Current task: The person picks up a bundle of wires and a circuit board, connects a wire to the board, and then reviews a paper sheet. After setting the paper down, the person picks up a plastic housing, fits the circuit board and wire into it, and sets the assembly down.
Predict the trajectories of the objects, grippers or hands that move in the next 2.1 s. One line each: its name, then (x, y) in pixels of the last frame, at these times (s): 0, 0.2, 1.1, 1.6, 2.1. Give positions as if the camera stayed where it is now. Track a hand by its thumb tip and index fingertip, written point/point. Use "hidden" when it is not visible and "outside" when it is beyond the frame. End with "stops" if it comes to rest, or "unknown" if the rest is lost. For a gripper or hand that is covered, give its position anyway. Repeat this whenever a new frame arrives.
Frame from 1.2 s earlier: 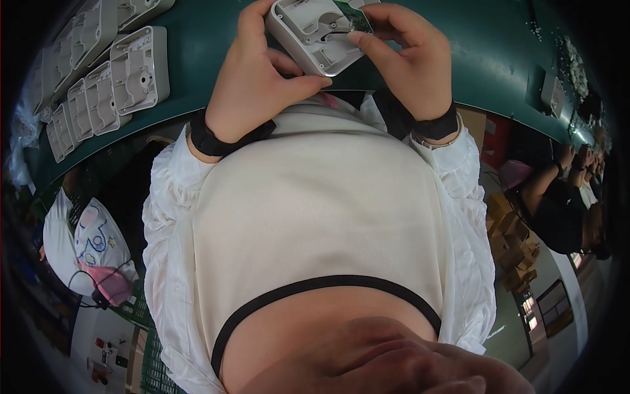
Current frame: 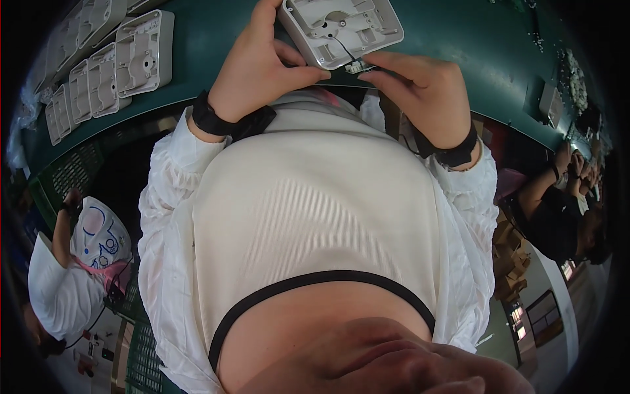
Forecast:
white plastic housing: (341, 25) (342, 25) (349, 29) (430, 37) (532, 80)
small green circuit board with wire: (358, 67) (358, 66) (361, 79) (432, 86) hidden
right hand: (373, 79)/(371, 60) (373, 81)/(374, 63) (370, 67)/(365, 56) (451, 87)/(443, 79) (527, 100)/(527, 93)

